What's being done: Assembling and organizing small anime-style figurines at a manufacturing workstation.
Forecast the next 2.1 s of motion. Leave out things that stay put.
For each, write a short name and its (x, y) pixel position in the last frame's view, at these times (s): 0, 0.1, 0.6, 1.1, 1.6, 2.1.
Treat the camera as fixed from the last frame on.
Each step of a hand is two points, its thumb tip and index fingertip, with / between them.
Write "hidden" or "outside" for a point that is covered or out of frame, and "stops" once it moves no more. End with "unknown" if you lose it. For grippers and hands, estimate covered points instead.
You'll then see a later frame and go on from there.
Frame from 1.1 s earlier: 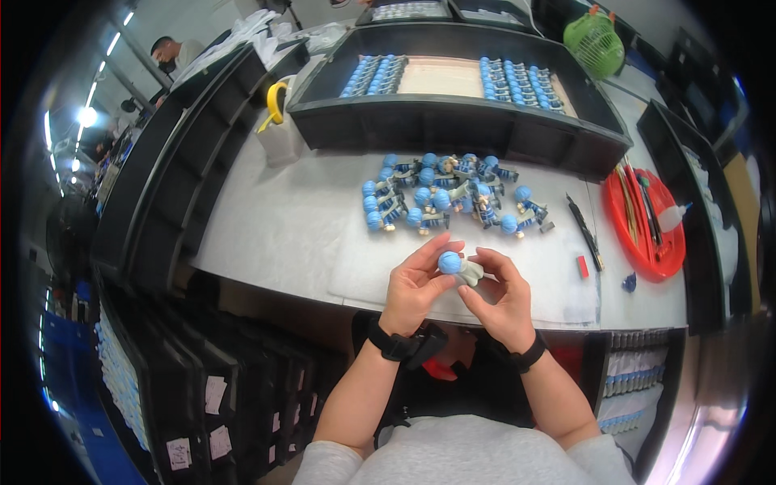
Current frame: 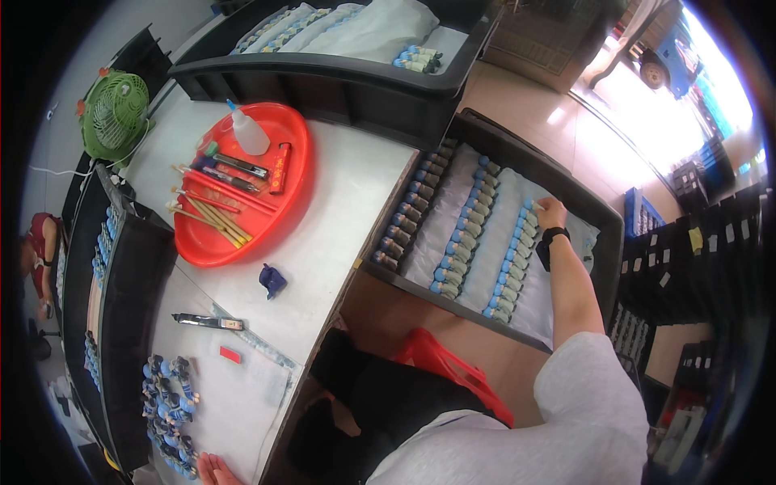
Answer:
blue-haired anime figurine: (536, 209) (500, 213) hidden hidden hidden hidden
right hand: (535, 209)/(535, 203) (513, 209)/(513, 203) outside unknown

